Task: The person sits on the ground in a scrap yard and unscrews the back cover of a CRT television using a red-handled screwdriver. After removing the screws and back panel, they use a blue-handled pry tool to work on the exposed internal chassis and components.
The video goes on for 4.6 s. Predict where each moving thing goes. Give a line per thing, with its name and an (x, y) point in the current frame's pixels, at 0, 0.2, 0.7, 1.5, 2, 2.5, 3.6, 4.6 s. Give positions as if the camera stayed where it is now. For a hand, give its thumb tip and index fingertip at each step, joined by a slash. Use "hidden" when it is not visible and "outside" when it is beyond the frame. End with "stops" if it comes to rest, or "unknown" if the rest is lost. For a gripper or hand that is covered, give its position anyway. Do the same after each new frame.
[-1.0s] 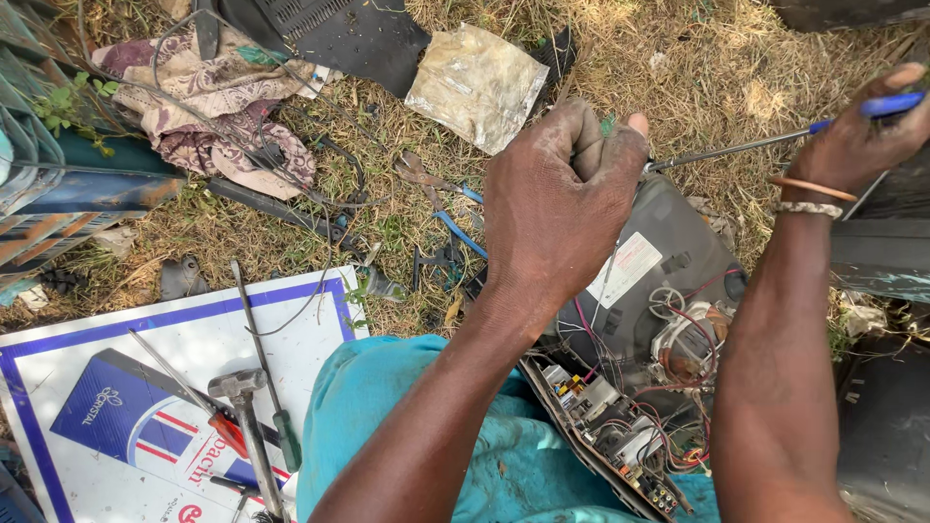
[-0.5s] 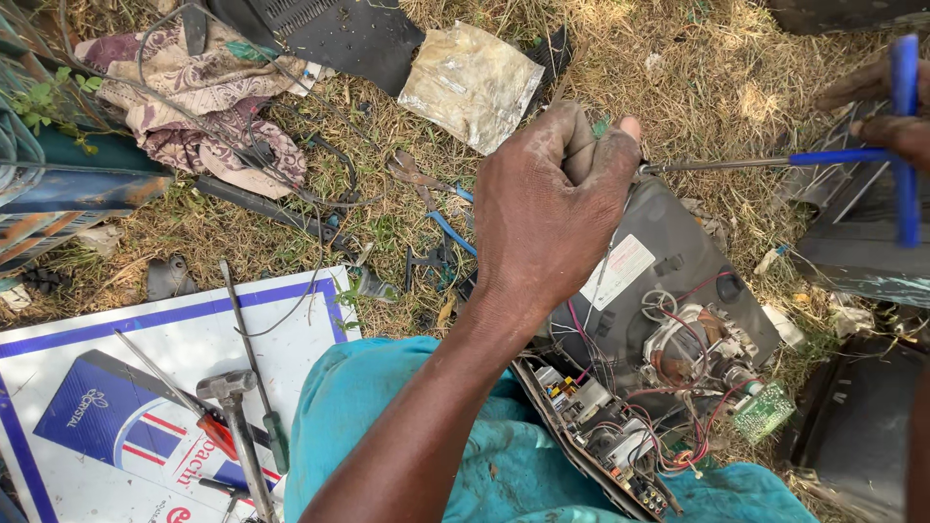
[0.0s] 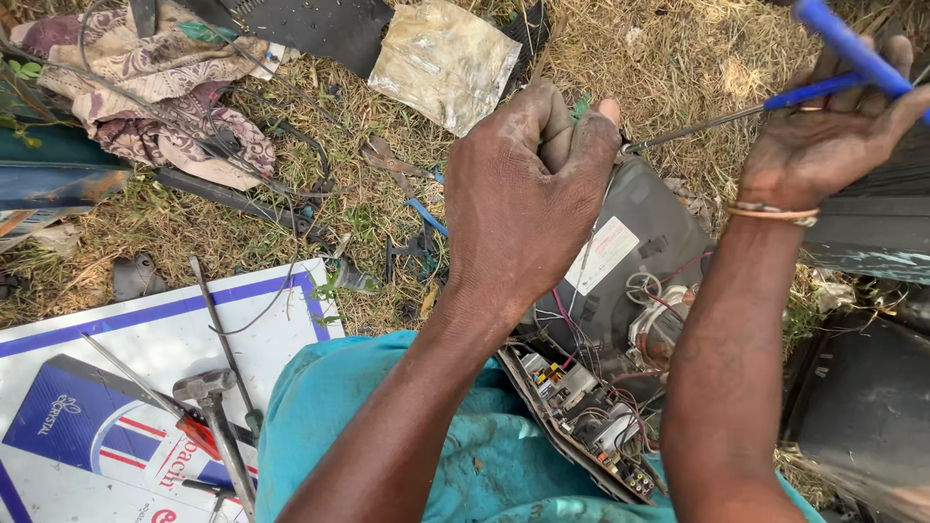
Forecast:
blue T-handle socket wrench: (764, 106) (760, 121) (783, 90) (784, 101) (801, 98) (792, 132) (800, 98) (773, 121)
left hand: (615, 117)/(551, 183) (612, 108)/(548, 175) (618, 113)/(553, 180) (608, 110)/(545, 176) (619, 108)/(556, 175) (604, 92)/(543, 162) (628, 94)/(565, 162) (637, 95)/(571, 161)
right hand: (873, 68)/(876, 43) (829, 68)/(824, 51) (922, 58)/(923, 11) (884, 33)/(871, 20) outside (863, 54)/(865, 52) (926, 52)/outside (845, 71)/(845, 45)

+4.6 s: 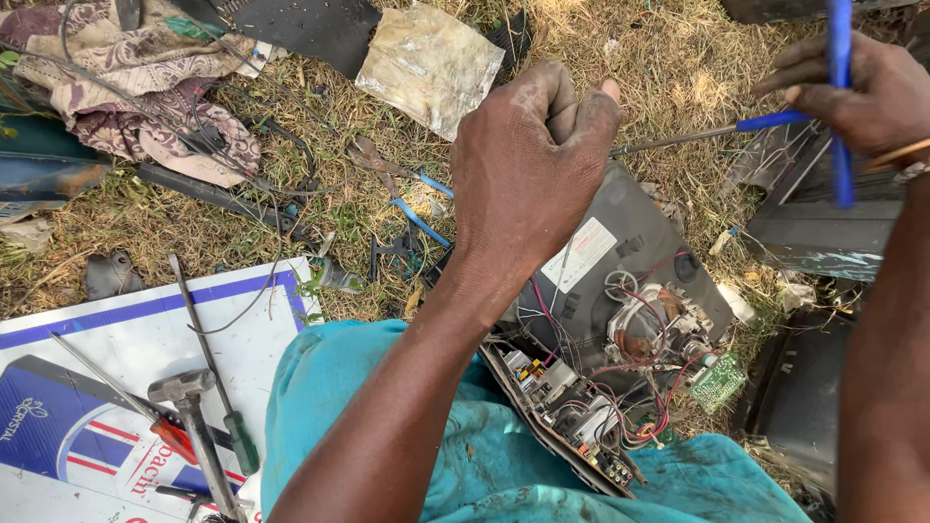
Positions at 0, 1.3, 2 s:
blue T-handle socket wrench: (738, 128) (760, 126) (589, 129)
left hand: (614, 92)/(553, 153) (643, 120)/(582, 158) (581, 151)/(555, 160)
right hand: (801, 82)/(801, 59) (816, 72)/(798, 66) (600, 149)/(618, 144)

